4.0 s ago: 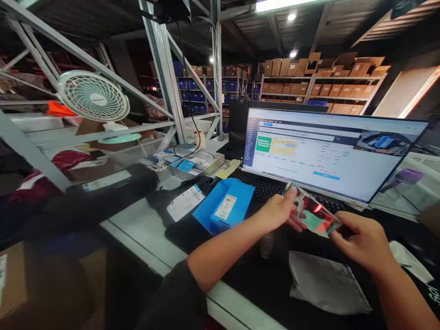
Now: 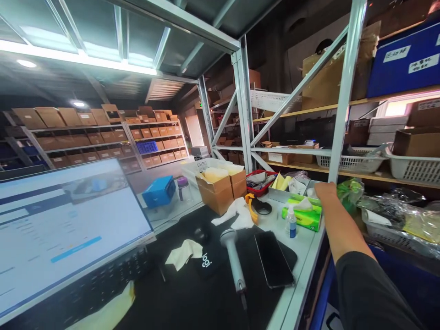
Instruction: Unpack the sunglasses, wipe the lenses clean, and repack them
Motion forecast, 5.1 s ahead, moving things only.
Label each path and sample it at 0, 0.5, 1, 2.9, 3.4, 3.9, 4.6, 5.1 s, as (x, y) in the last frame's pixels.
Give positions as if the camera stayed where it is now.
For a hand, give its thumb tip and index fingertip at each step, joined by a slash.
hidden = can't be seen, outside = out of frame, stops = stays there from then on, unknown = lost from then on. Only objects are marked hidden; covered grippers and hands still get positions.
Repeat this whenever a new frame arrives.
translucent white protective sleeve: hidden (315, 180) (192, 241) hidden hidden hidden hidden hidden

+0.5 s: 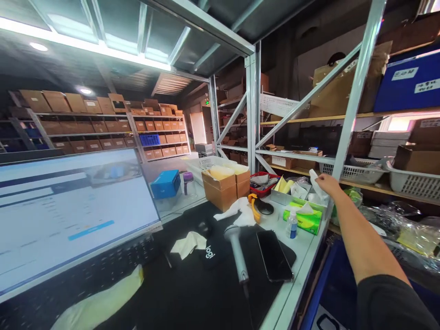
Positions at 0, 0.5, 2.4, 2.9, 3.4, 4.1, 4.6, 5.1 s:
translucent white protective sleeve: (317, 185) (203, 230) hidden hidden outside hidden hidden hidden
right hand: (314, 179)/(316, 182) (197, 230)/(200, 214) (317, 193)/(321, 188) unknown

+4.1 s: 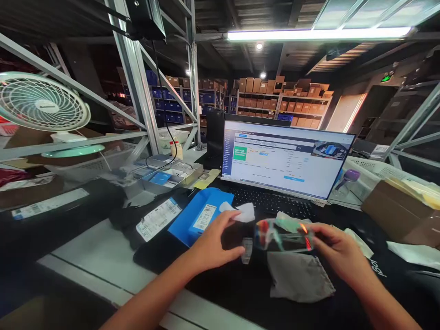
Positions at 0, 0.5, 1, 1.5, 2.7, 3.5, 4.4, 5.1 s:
clear-framed mirrored sunglasses: (284, 236) (293, 225) (294, 226) (296, 226) (306, 220) stops
translucent white protective sleeve: (239, 212) (239, 232) (244, 224) (247, 223) (247, 209) (260, 220) (260, 223) (256, 220)
left hand: (241, 249)/(244, 215) (223, 242)/(234, 237) (237, 248)/(246, 243) (242, 238)/(242, 241) (232, 210)/(234, 204) (249, 221)/(255, 218) (254, 221)/(258, 220) (248, 231)/(252, 234)
right hand: (305, 235)/(301, 231) (311, 236)/(311, 234) (314, 238)/(311, 232) (317, 237)/(312, 231) (327, 231)/(323, 228) (326, 231)/(318, 227) (328, 230)/(321, 230) (326, 232)/(321, 230)

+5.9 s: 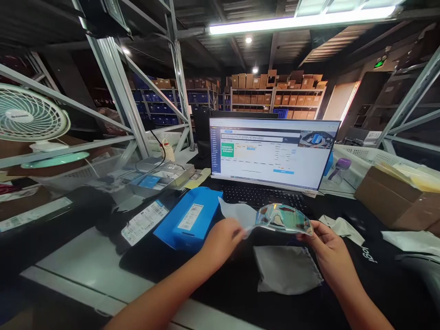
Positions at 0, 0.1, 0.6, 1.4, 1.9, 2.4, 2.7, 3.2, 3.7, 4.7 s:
clear-framed mirrored sunglasses: (284, 219) (285, 218) (278, 225) (270, 233) (258, 240) (260, 246) (262, 242) (263, 245) (267, 241) (278, 243)
translucent white protective sleeve: (238, 214) (239, 215) (241, 213) (239, 212) (235, 210) (235, 214) (234, 215) (236, 221) (240, 226) (273, 234)
left hand: (245, 231)/(242, 240) (244, 234)/(244, 240) (236, 228)/(243, 226) (235, 227)/(246, 217) (236, 233)/(247, 215) (243, 247)/(254, 232) (243, 248)/(253, 240) (242, 251)/(253, 254) (247, 245)/(249, 255) (281, 274)/(285, 292)
right hand: (303, 228)/(299, 225) (303, 227)/(300, 225) (299, 233)/(296, 230) (290, 245)/(286, 239) (279, 249)/(272, 248) (279, 251)/(268, 244) (278, 245)/(270, 241) (279, 245)/(272, 238) (271, 246)/(269, 246) (294, 241)/(282, 242)

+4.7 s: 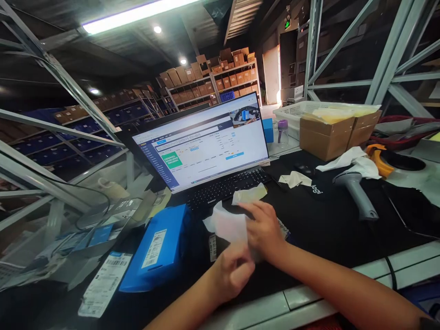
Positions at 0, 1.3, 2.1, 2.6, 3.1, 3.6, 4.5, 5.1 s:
clear-framed mirrored sunglasses: (235, 229) hidden hidden hidden hidden (225, 238) (193, 230) hidden
translucent white protective sleeve: (228, 225) (271, 173) (269, 172) (239, 217) (224, 249) (227, 243) (197, 232) (202, 217)
gray drawstring pouch: hidden hidden (244, 214) (200, 216) (192, 223) (190, 225) (179, 216) (188, 220)
right hand: (248, 219)/(240, 226) (277, 176)/(277, 174) (278, 176)/(281, 170) (248, 219)/(247, 208) (237, 246)/(225, 248) (236, 246)/(229, 245) (208, 227)/(204, 238) (203, 221)/(198, 228)

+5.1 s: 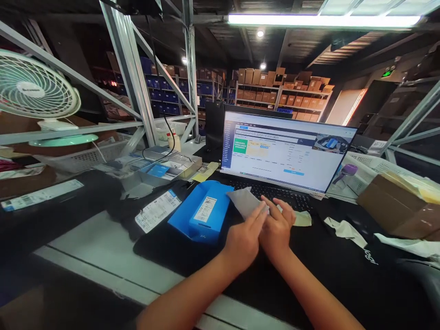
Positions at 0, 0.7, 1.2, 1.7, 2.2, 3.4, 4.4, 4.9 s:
gray drawstring pouch: (247, 204) (254, 216) (280, 215) (277, 216) (291, 223) (273, 206) (297, 234) (294, 268)
left hand: (253, 229)/(265, 208) (272, 249)/(282, 247) (272, 262)/(284, 264) (286, 287)/(292, 287) (275, 243)/(282, 222) (272, 214)/(268, 204) (282, 254)/(277, 233) (277, 283)/(282, 238)
right hand: (266, 213)/(258, 217) (272, 221)/(272, 221) (312, 189)/(317, 195) (279, 231)/(283, 207) (303, 250)/(292, 215) (304, 275)/(306, 252) (327, 250)/(305, 197) (301, 276)/(276, 231)

